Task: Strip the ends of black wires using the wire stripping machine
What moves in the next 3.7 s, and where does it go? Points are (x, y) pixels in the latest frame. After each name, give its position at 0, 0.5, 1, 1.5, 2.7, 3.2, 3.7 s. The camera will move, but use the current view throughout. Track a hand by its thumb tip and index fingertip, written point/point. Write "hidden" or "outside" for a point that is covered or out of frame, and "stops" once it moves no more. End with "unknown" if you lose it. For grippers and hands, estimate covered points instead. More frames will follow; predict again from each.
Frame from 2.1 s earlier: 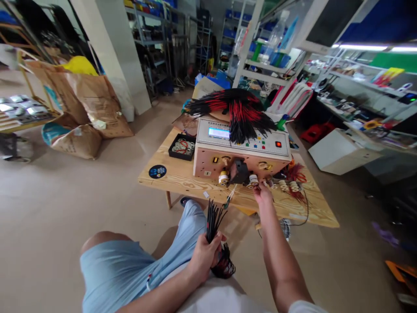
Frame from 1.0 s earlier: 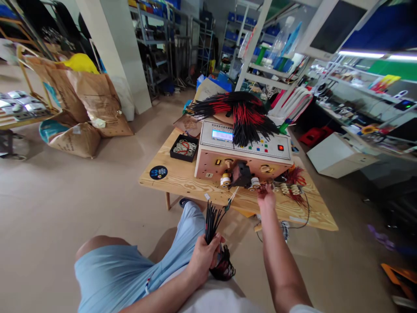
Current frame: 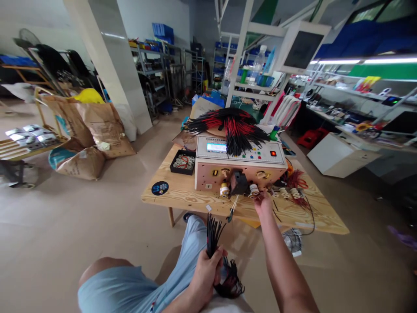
bundle of black and red wires: (216, 257) (217, 256) (196, 247) (153, 238) (195, 232) (188, 234) (191, 233)
left hand: (222, 245)/(223, 255) (224, 243)/(225, 254) (203, 235)/(207, 242) (163, 235)/(169, 237) (200, 235)/(202, 240) (192, 237)/(194, 242) (196, 237)/(196, 242)
right hand: (263, 188)/(262, 192) (267, 198)/(265, 201) (259, 163)/(257, 161) (240, 162)/(236, 158) stops

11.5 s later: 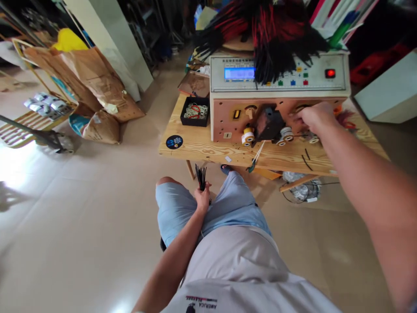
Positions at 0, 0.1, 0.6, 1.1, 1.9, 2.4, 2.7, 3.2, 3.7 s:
bundle of black and red wires: (202, 181) (202, 182) (200, 181) (200, 181) (203, 182) (202, 182) (200, 173) (210, 149) (217, 149)
single long black wire: hidden hidden hidden hidden (217, 143) (217, 143) (217, 143) (217, 143) (226, 141)
left hand: (208, 182)/(211, 186) (208, 182)/(210, 185) (206, 183)/(208, 186) (206, 183)/(209, 187) (209, 182)/(211, 187) (207, 182)/(211, 187) (207, 172)/(209, 171) (217, 146)/(219, 148) (224, 143)/(226, 149)
right hand: (288, 113)/(296, 115) (292, 115)/(301, 115) (291, 86)/(287, 86) (277, 86)/(266, 87) (277, 87)/(268, 85) (278, 88)/(268, 85) stops

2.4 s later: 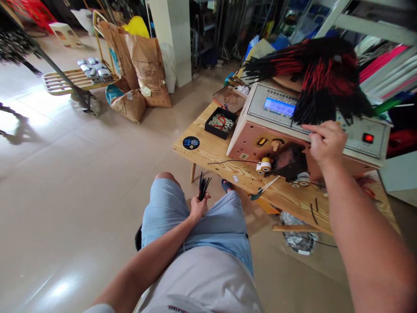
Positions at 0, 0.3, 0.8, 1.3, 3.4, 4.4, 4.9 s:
bundle of black and red wires: (203, 190) (205, 181) (224, 162) (230, 165) hidden (187, 207) (190, 204)
single long black wire: (232, 160) (232, 160) (232, 160) (243, 162) hidden (206, 204) (210, 203)
left hand: (208, 193)/(209, 199) (213, 183)/(214, 182) (232, 162)/(231, 165) (239, 163)/(238, 168) unknown
right hand: (312, 132)/(302, 126) (312, 132)/(301, 127) (312, 133)/(299, 127) (312, 133)/(299, 127) (312, 133)/(299, 128) (277, 185)/(277, 186) (280, 178)/(281, 185)

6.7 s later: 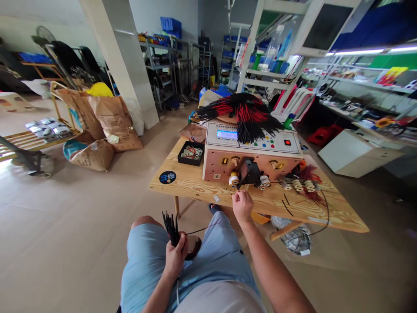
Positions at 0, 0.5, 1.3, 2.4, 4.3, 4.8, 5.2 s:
bundle of black and red wires: (175, 240) (176, 241) (178, 243) (197, 241) outside outside outside
single long black wire: (195, 231) (195, 232) (200, 241) (212, 249) hidden hidden hidden
short black wire piece: (237, 190) (249, 200) stops
left hand: (185, 234)/(184, 239) (185, 234)/(185, 240) (189, 237)/(189, 240) (212, 245)/(208, 253) outside outside outside
right hand: (238, 193)/(235, 197) (256, 204)/(256, 204) (210, 243)/(207, 249) (216, 245)/(229, 261) unknown

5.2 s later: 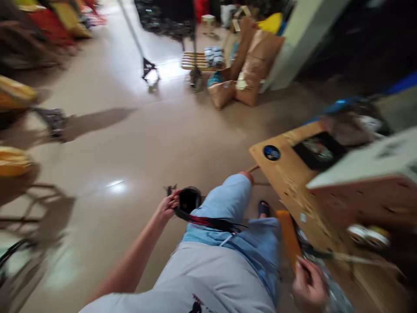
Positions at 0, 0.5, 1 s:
bundle of black and red wires: (189, 217) (258, 191) (249, 193)
left hand: (176, 193)/(178, 191) (259, 165)/(264, 171) (258, 184)/(256, 186)

